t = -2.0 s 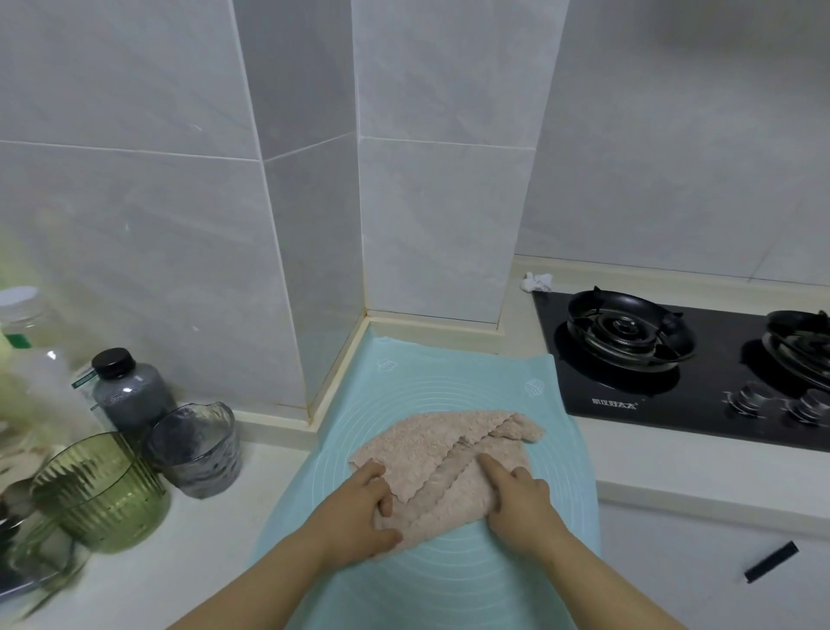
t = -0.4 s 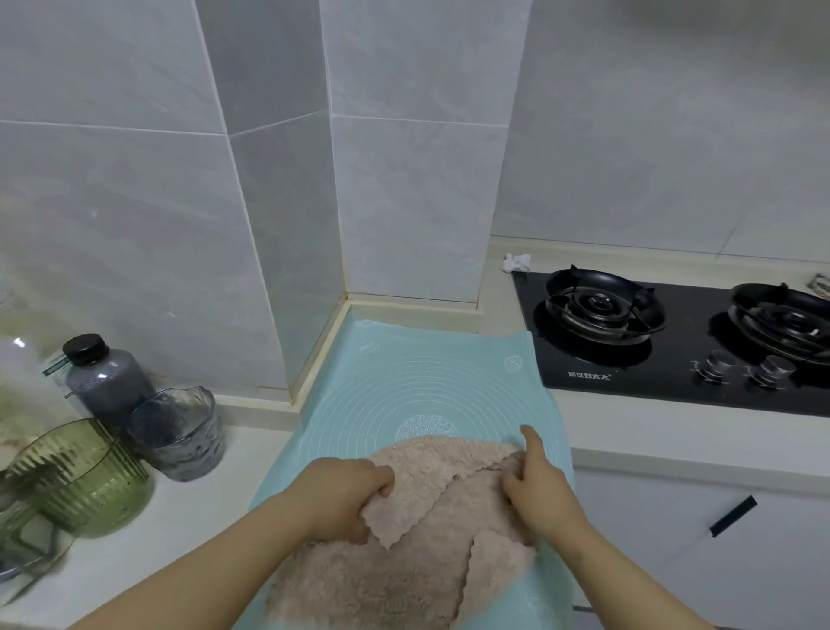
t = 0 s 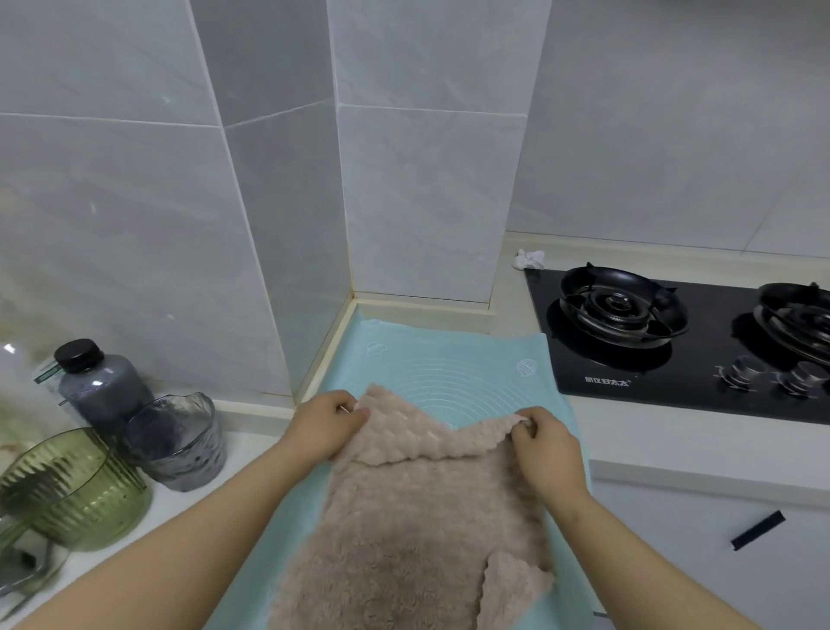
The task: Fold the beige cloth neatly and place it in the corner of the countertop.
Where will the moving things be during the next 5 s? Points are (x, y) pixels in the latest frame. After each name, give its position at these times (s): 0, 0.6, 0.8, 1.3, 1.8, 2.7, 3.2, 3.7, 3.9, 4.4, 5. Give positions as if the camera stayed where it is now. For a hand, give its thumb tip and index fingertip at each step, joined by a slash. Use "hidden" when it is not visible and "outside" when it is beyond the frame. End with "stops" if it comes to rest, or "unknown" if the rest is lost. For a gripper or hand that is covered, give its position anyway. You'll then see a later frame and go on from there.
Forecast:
beige cloth: (421, 520) (419, 518) (413, 523) (417, 528) (429, 533) (432, 499) (436, 459) (434, 453) (439, 453) (433, 449) (394, 436)
left hand: (366, 405)/(358, 421) (367, 447)/(377, 434) (361, 523)/(370, 502) outside/(369, 562) outside (331, 462)/(345, 460) (352, 398)/(360, 404) (355, 392)/(361, 396) (377, 416)/(383, 390) (427, 464)/(424, 419) (354, 366)/(375, 388)
right hand: (523, 422)/(508, 423) (474, 475)/(472, 490) (467, 506)/(466, 521) (498, 592)/(465, 555) outside/(497, 608) (532, 513)/(530, 519) (527, 425)/(519, 425) (516, 407)/(509, 405) (502, 423)/(528, 401) (503, 456)/(529, 462) (396, 408)/(391, 410)

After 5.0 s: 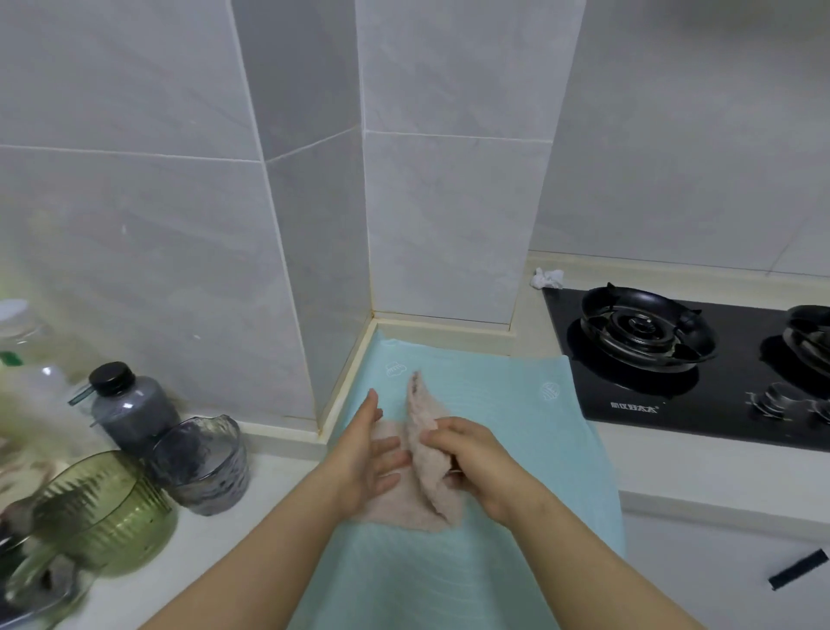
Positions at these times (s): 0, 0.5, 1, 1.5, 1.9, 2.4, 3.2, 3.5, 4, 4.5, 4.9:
beige cloth: (421, 465) (401, 465) (400, 464) (398, 464) (426, 479) (757, 579) outside outside outside outside outside
left hand: (379, 391)/(399, 412) (360, 460)/(382, 430) (393, 464)/(389, 429) (391, 469)/(371, 433) (416, 455)/(379, 428) (753, 557)/(743, 533) outside outside outside outside outside
right hand: (423, 436)/(418, 438) (445, 459)/(439, 466) (407, 469)/(416, 433) (410, 469)/(422, 443) (440, 470)/(449, 474) (814, 585)/(796, 574) outside outside outside outside outside

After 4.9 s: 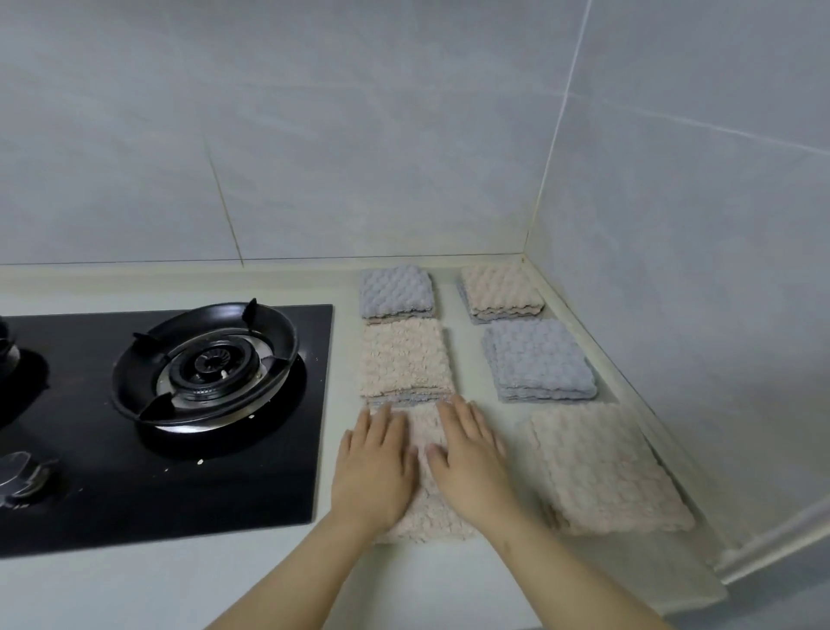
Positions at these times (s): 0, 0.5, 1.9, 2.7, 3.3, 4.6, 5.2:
beige cloth: (424, 468) (418, 486) (410, 470) stops
gray-topped folded cloth stack: (397, 292) (397, 292) (397, 292) (403, 292) (433, 293) stops
beige-topped folded cloth stack: (406, 360) (406, 360) (406, 360) (406, 360) (406, 360) (449, 364) (450, 360)
left hand: (412, 435)/(400, 404) (408, 456)/(401, 411) (414, 303)/(413, 289) (385, 285)/(374, 278) (422, 292)/(412, 281) (434, 361)/(411, 336) (398, 355)/(385, 333)
right hand: (431, 435)/(437, 388) (435, 459)/(438, 413) (481, 318)/(478, 318) (495, 294)/(495, 285) (500, 290)/(500, 279) (539, 355)/(538, 340) (525, 367)/(527, 352)

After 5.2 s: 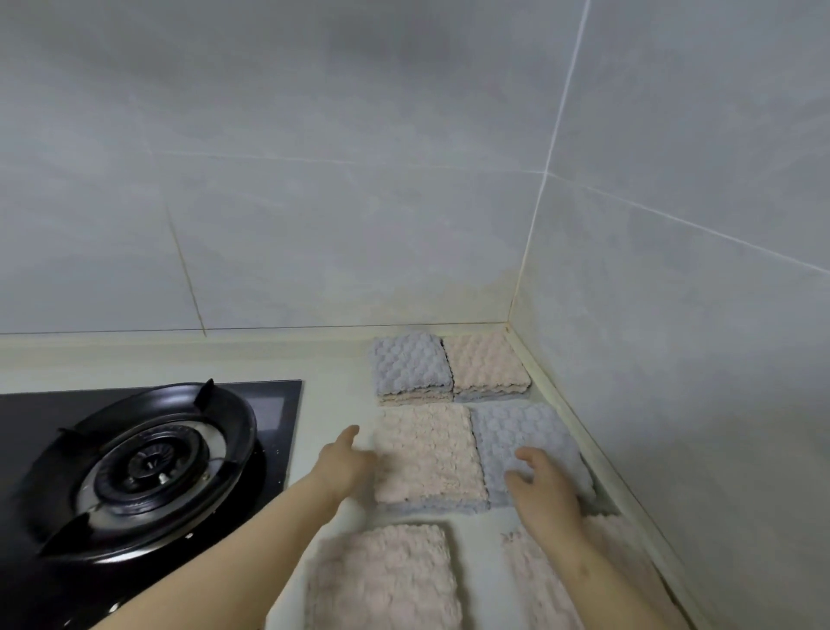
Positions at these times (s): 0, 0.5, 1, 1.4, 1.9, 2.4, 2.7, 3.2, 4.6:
beige cloth: (384, 582) (384, 582) (401, 577) (445, 574) (440, 577) (428, 559) (427, 521) (429, 505) (445, 530)
beige-topped folded cloth stack: (428, 456) (430, 456) (430, 456) (430, 456) (430, 456) (430, 456) (428, 429) (424, 413) (424, 415)
gray-topped folded cloth stack: (525, 448) (530, 452) (530, 452) (530, 452) (530, 452) (530, 452) (521, 422) (518, 408) (517, 412)
beige folded cloth stack: (597, 572) (597, 572) outside outside outside (644, 609) (591, 527) (568, 491) (562, 521)
left hand: (369, 453)/(356, 421) (336, 524)/(311, 491) (398, 622)/(371, 556) (449, 614)/(425, 558) outside/(522, 586) outside/(504, 554) (506, 581)/(488, 501) (505, 555)/(484, 477) (480, 458)/(462, 423)
right hand: (512, 473)/(514, 450) (526, 534)/(523, 500) (592, 605)/(578, 560) (603, 629)/(587, 581) outside/(571, 584) outside/(543, 550) (542, 562)/(518, 497) (522, 554)/(509, 476) (505, 459)/(502, 423)

